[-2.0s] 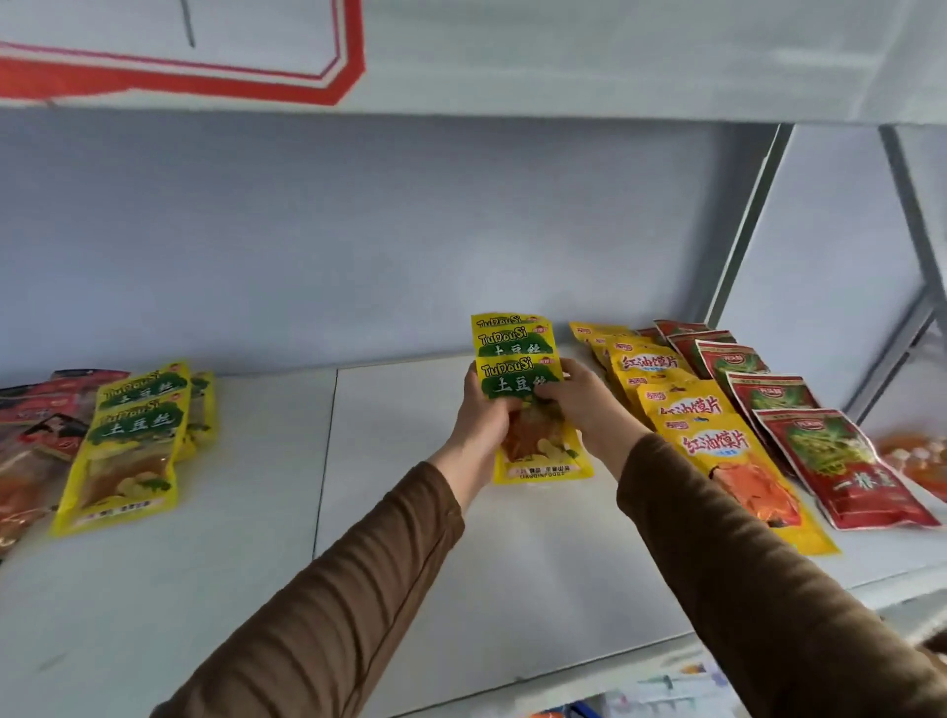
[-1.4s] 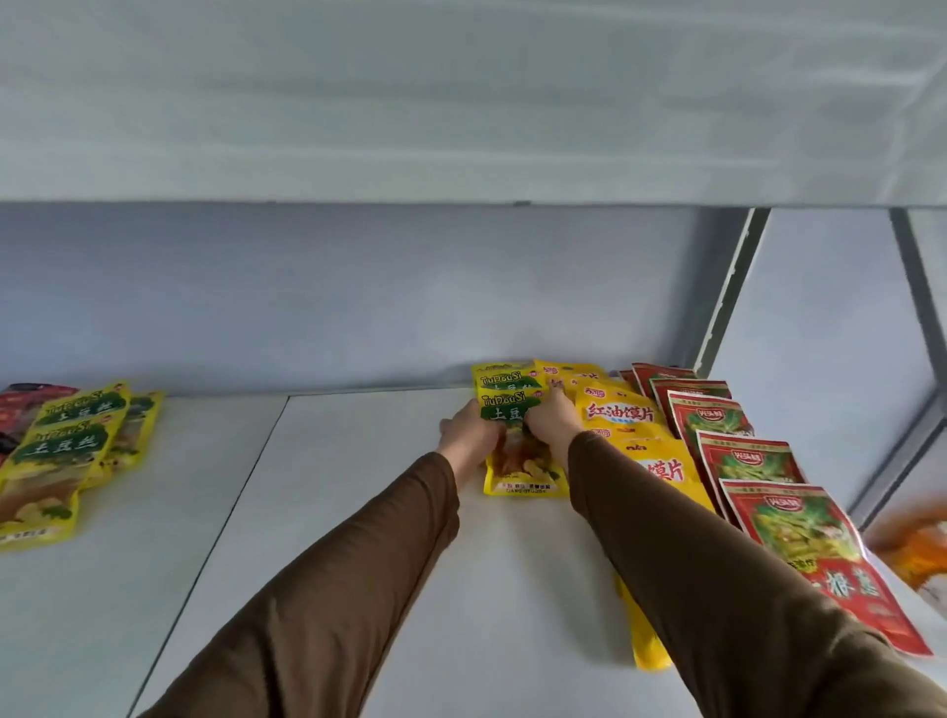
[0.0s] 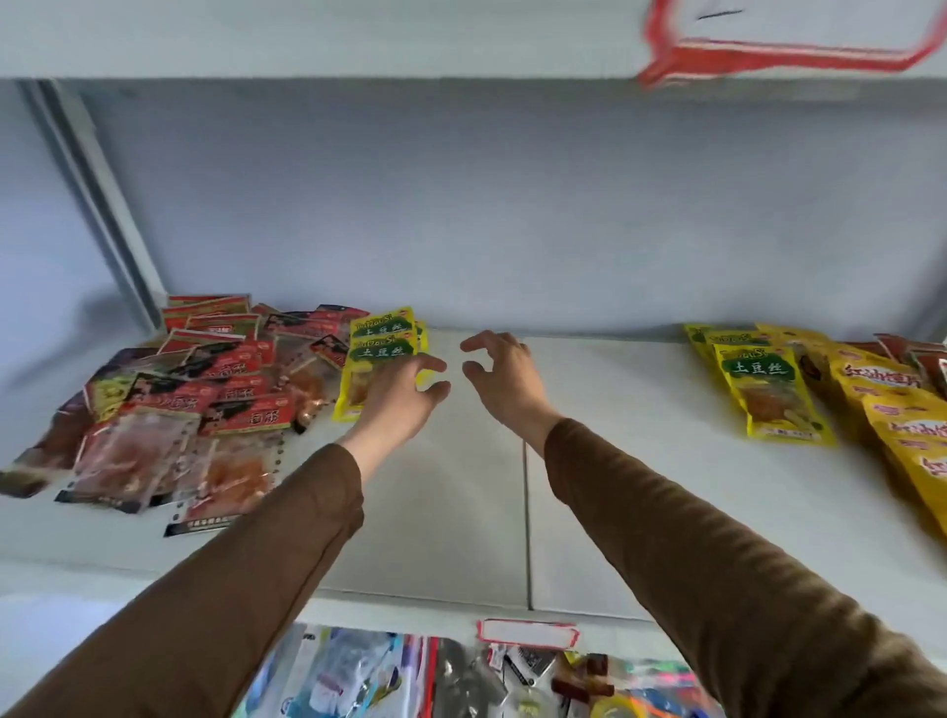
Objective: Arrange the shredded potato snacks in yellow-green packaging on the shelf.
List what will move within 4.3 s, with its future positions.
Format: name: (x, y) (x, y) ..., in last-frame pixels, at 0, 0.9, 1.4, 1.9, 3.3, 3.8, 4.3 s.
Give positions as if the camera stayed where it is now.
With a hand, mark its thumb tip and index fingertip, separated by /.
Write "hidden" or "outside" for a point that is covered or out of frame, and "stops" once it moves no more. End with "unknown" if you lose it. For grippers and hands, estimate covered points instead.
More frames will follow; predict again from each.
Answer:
yellow-green potato snack packets: (377, 355) (385, 366) (361, 319) (290, 313) (549, 383) (836, 478) (848, 487)
clear snack packets with red-black labels: (232, 462) (232, 462) (232, 462) (232, 462) (232, 462) (232, 462) (769, 473)
left hand: (447, 383)/(444, 368) (332, 339)/(322, 315) (366, 318)/(359, 300) (304, 321)/(290, 296) (548, 397)/(544, 360) (777, 451)/(774, 443) (793, 465)/(736, 446)
right hand: (469, 363)/(464, 348) (390, 369)/(430, 317) (393, 329)/(403, 299) (404, 334)/(440, 327) (574, 369)/(575, 352) (811, 443)/(812, 418) (822, 452)/(863, 403)

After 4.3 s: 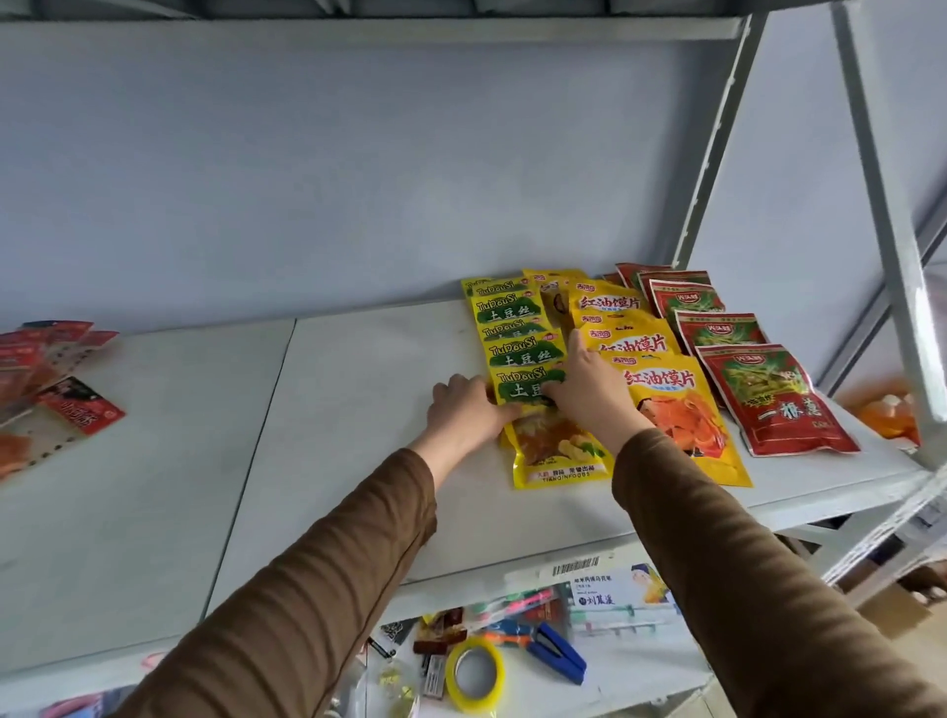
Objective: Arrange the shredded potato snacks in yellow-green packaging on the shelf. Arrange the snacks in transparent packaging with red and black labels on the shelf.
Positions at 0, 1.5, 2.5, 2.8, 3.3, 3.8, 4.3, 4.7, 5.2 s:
yellow-green potato snack packets: (547, 415) hidden (537, 387) stops
clear snack packets with red-black labels: (500, 415) outside outside outside outside outside outside outside outside
left hand: (523, 401)/(488, 392) outside outside outside outside outside outside outside outside
right hand: (545, 384)/(576, 332) outside outside outside outside (12, 394)/(92, 386) (20, 476)/(102, 392) outside/(29, 366) outside

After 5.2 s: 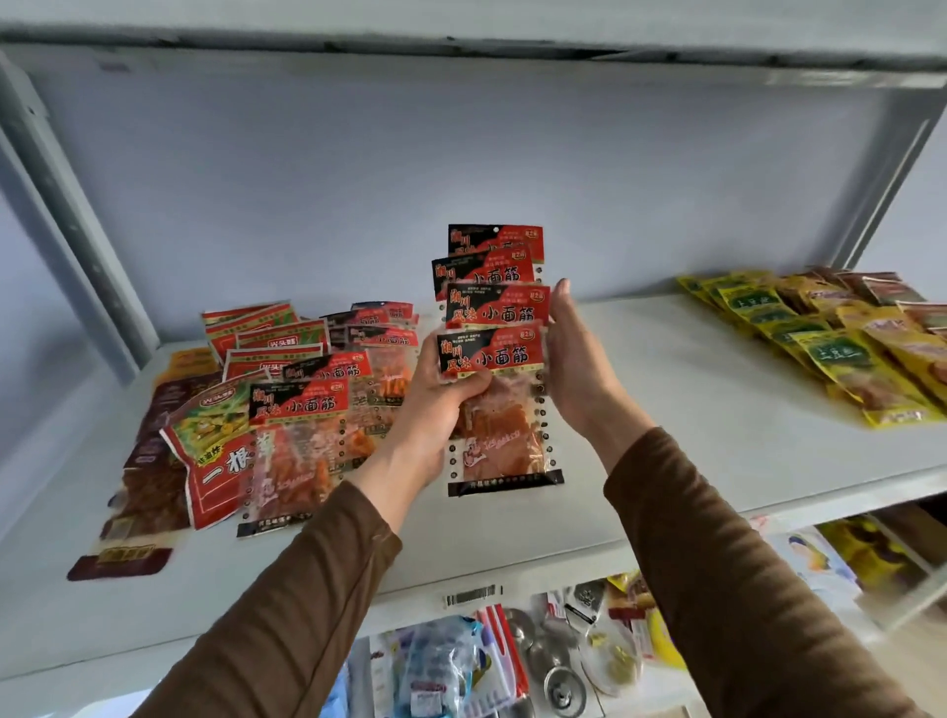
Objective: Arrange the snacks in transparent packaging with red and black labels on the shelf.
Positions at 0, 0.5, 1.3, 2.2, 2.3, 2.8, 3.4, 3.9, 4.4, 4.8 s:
clear snack packets with red-black labels: (497, 378) (689, 337) (710, 325) stops
clear snack packets with red-black labels: (300, 444) (300, 444) (300, 444) (300, 444) (300, 444) (300, 444) (308, 436) (328, 420) (341, 388) (316, 387)
left hand: (495, 378)/(470, 328) (682, 340)/(654, 299) (687, 328)/(674, 325) (637, 328)/(619, 307) (613, 336)/(597, 315) (431, 400)/(420, 371) (286, 470)/(282, 436) (317, 461)/(304, 417) (341, 382)/(317, 355) (320, 382)/(289, 357)
right hand: (556, 285)/(511, 289) (692, 315)/(694, 274) (702, 310)/(692, 305) (672, 305)/(659, 297) (649, 309)/(635, 301) (457, 380)/(441, 364) (346, 423)/(370, 375) (335, 410)/(349, 377) (374, 350)/(371, 334) (390, 394)/(452, 350)

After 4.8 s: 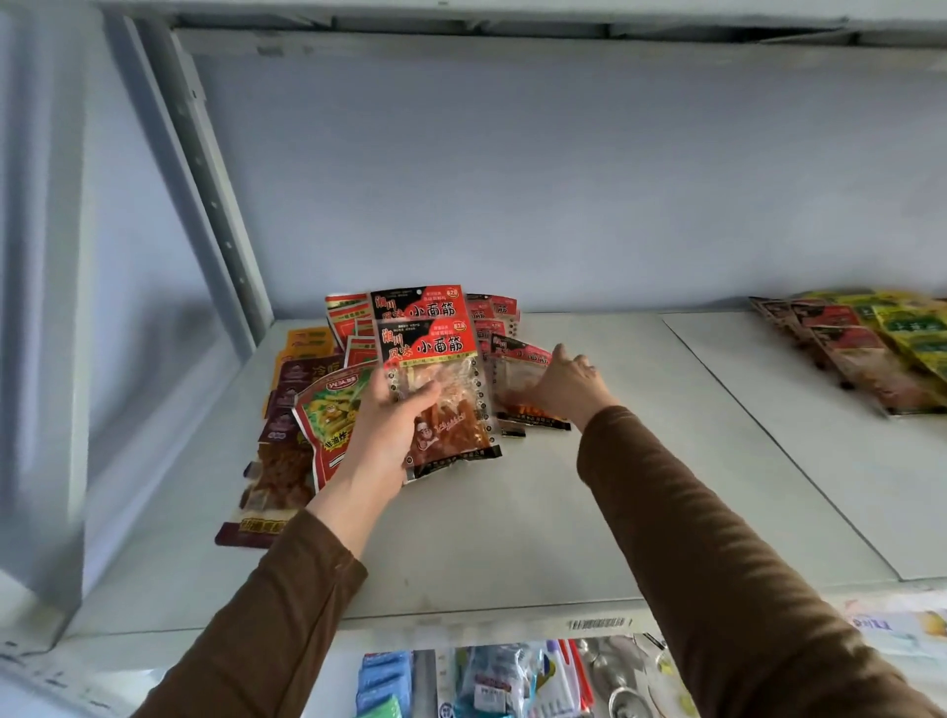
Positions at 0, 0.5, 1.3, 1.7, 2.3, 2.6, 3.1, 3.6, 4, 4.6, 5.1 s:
clear snack packets with red-black labels: (435, 382) (472, 390) (496, 378) (649, 392) (911, 449) (915, 445) (894, 450) (893, 459) (906, 455) (896, 399) (896, 399)
clear snack packet with red-black label: hidden hidden hidden hidden hidden hidden hidden hidden hidden (814, 372) (721, 312)
left hand: (446, 379)/(414, 350) (481, 381)/(472, 364) (491, 387)/(471, 346) (648, 381)/(633, 353) (937, 430)/(904, 418) outside/(918, 398) (943, 424)/(900, 414) (945, 447)/(912, 436) outside (870, 389)/(828, 360) (751, 340)/(718, 323)
right hand: (498, 393)/(561, 353) (550, 358)/(557, 354) (524, 347)/(516, 331) (684, 387)/(687, 354) outside outside outside outside outside (887, 375)/(883, 351) (766, 328)/(763, 315)

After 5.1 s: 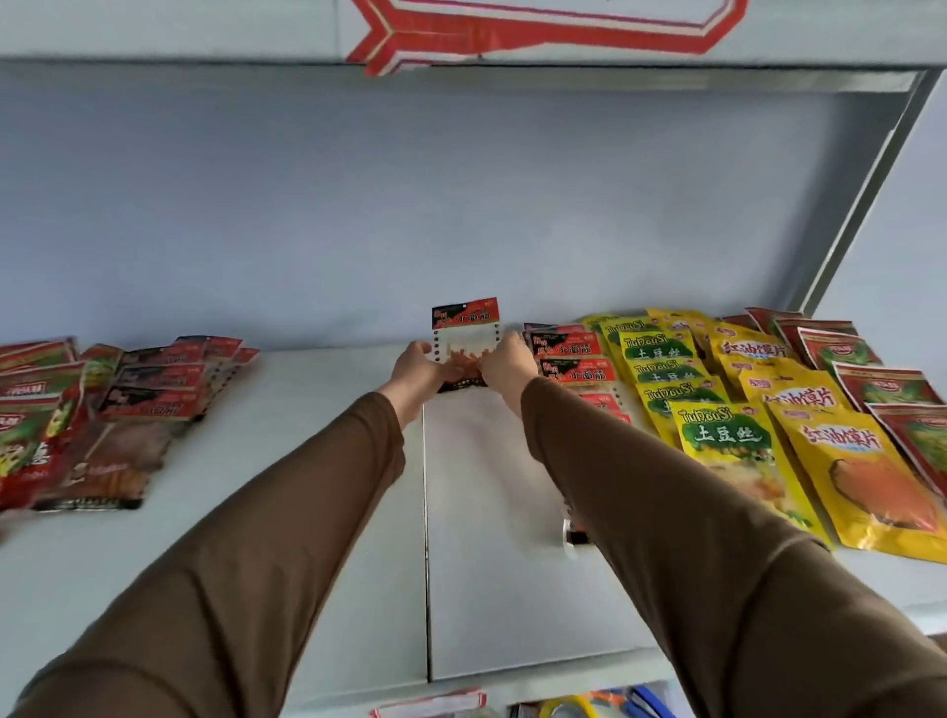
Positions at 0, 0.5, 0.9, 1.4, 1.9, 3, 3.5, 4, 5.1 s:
clear snack packet with red-black label: (468, 342) (459, 359) (443, 344) stops
clear snack packets with red-black labels: (126, 437) (126, 437) (126, 437) (126, 437) (132, 447) outside (67, 386) (210, 420) (472, 406)
left hand: (468, 375)/(450, 356) (440, 357)/(406, 345) (313, 391)/(303, 376) (44, 442)/(52, 424) (34, 433)/(40, 417) outside (32, 399)/(43, 373) (192, 429)/(181, 390) (451, 405)/(443, 392)
right hand: (491, 360)/(502, 345) (460, 364)/(484, 335) (324, 374)/(316, 345) (132, 433)/(162, 404) (159, 417)/(160, 410) (137, 400)/(208, 362) (124, 343)/(105, 354) (213, 374)/(229, 379) (475, 389)/(500, 372)

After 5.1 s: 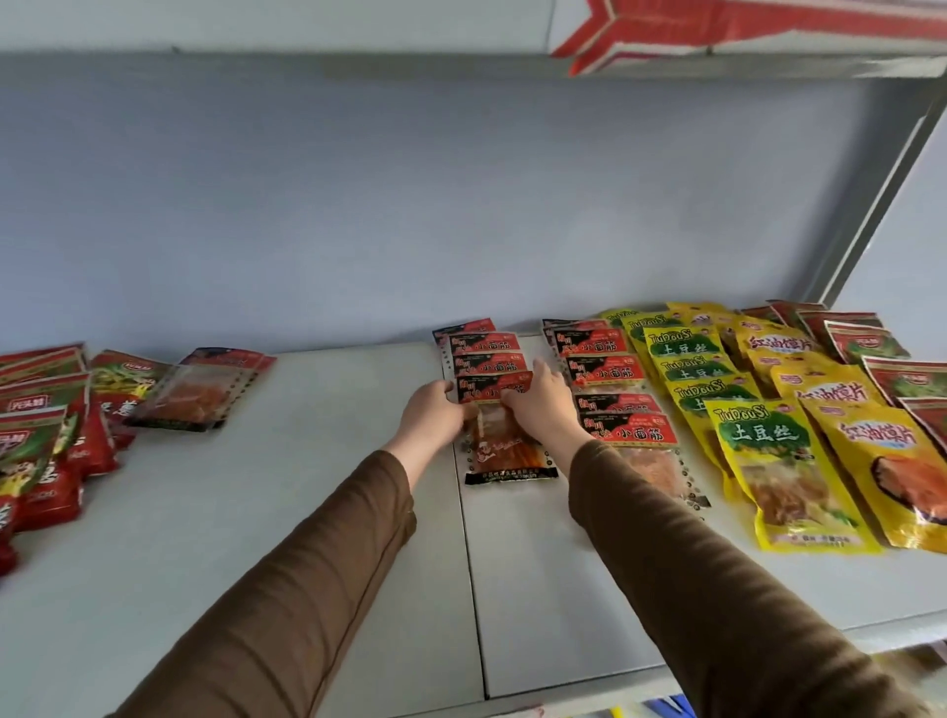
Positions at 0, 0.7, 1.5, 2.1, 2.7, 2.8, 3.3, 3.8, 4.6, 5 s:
clear snack packets with red-black labels: (200, 389) (200, 389) (184, 386) (56, 378) (10, 381) (22, 383) (105, 415) (366, 455) (518, 501) (515, 499)
left hand: (479, 407)/(467, 393) (428, 400)/(410, 374) (87, 448)/(97, 427) (79, 397)/(54, 365) (32, 401)/(10, 374) (43, 404)/(25, 377) (31, 371)/(102, 365) (367, 447)/(347, 412) (483, 485)/(454, 437) (482, 482)/(457, 427)
right hand: (501, 390)/(525, 371) (458, 373)/(464, 338) (168, 384)/(253, 368) (109, 357)/(104, 368) (207, 391)/(279, 357) (250, 378)/(287, 374) (159, 450)/(183, 405) (399, 448)/(423, 396) (537, 471)/(555, 420) (538, 474)/(553, 423)

